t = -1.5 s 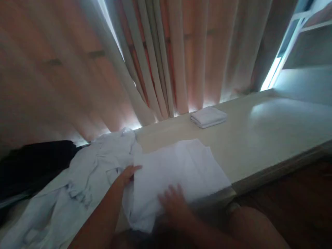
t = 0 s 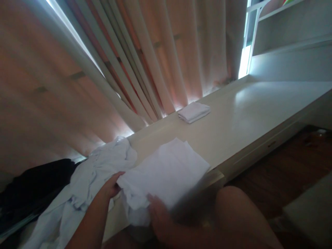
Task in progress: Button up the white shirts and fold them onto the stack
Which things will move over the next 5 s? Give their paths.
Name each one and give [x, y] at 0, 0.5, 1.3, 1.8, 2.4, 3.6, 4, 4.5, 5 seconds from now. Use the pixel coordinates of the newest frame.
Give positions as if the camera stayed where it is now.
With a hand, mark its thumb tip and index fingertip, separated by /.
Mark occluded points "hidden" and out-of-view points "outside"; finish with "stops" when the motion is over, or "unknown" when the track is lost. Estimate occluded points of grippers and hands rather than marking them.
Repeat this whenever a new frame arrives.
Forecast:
white shirt: [163, 176] [176, 162] [182, 162] [184, 162] [175, 180] [170, 169] [171, 163] [172, 165] [171, 170]
right hand: [148, 207]/[144, 200] [184, 169]/[176, 170] [190, 178]/[184, 187] [189, 156]/[189, 149] [188, 165]/[178, 162] [184, 163]/[183, 166] [182, 151]/[183, 156] [172, 164]/[174, 155] [175, 168]/[176, 158]

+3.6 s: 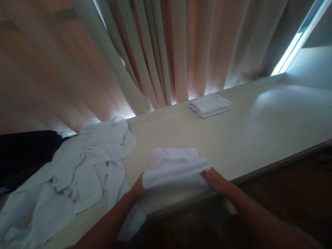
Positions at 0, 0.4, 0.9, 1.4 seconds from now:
white shirt: [176, 171] [177, 162] [177, 164] [175, 169]
left hand: [157, 176]/[159, 173] [159, 153]/[159, 162] [173, 160]/[173, 152] [170, 168]/[167, 158]
right hand: [197, 169]/[193, 170] [192, 151]/[192, 157] [179, 164]/[181, 153] [181, 169]/[184, 157]

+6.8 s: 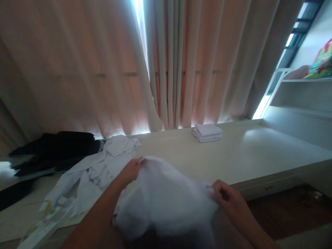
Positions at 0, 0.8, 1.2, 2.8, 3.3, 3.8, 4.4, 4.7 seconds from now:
white shirt: [166, 201] [163, 172] [161, 183] [152, 181] [161, 178] [163, 176] [160, 178] [160, 179]
right hand: [213, 187]/[221, 194] [202, 119]/[209, 117] [200, 140]/[199, 130] [189, 133]/[191, 137] [182, 144]/[185, 150] [173, 151]/[178, 149] [161, 158]/[162, 158] [162, 158]/[162, 158]

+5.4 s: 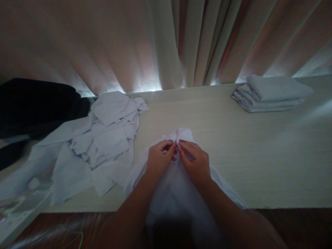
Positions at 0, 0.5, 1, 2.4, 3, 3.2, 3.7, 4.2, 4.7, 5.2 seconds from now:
left hand: [177, 145]/[177, 148] [174, 144]/[176, 152] [177, 147]/[178, 151] [180, 148]/[180, 154] [182, 150]/[181, 155] [182, 150]/[181, 154] [182, 152]/[181, 157] [182, 152]/[181, 158] [179, 151]/[179, 156] [183, 151]/[181, 155]
right hand: [180, 149]/[176, 143] [179, 149]/[175, 143] [181, 148]/[180, 145] [182, 148]/[180, 146] [182, 150]/[180, 148] [183, 151]/[181, 148] [184, 151]/[181, 150] stops

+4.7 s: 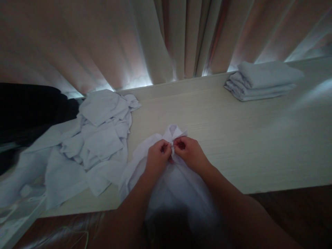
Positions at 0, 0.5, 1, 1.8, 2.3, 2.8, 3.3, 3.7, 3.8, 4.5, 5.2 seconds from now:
white shirt: [175, 182] [175, 181] [176, 182] [176, 182] [176, 181] [175, 182] [175, 182] [173, 183] [173, 183] [179, 175] [184, 176]
left hand: [171, 145]/[172, 151] [175, 145]/[174, 149] [173, 146]/[174, 150] [175, 147]/[175, 149] [172, 143]/[171, 149] [171, 141]/[169, 145] [170, 144]/[169, 140] [167, 142]/[165, 149] [166, 141]/[164, 149] [177, 157]/[173, 151] [173, 157]/[173, 158]
right hand: [175, 147]/[173, 147] [176, 145]/[175, 145] [176, 146]/[174, 146] [177, 144]/[176, 145] [174, 146]/[175, 144] [173, 143]/[173, 142] [174, 142]/[176, 141] [174, 141]/[175, 141] [174, 141]/[175, 143] [189, 130]/[189, 129] [194, 154]/[198, 159]

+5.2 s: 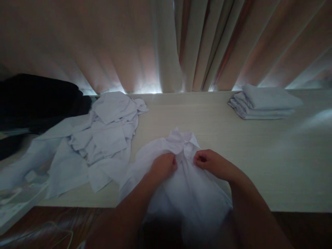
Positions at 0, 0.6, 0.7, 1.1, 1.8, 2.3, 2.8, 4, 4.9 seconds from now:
left hand: [174, 163]/[173, 165] [171, 152]/[169, 152] [170, 149]/[168, 149] [178, 151]/[172, 157] [164, 140]/[167, 146] [176, 145]/[175, 148] [175, 147]/[176, 150] [181, 152]/[181, 156] [177, 152]/[176, 156]
right hand: [195, 163]/[198, 168] [193, 151]/[194, 155] [191, 147]/[191, 151] [181, 150]/[179, 151] [189, 147]/[188, 149] [181, 148]/[178, 143] [182, 150]/[177, 145] [190, 153]/[186, 153] [185, 155]/[177, 153]

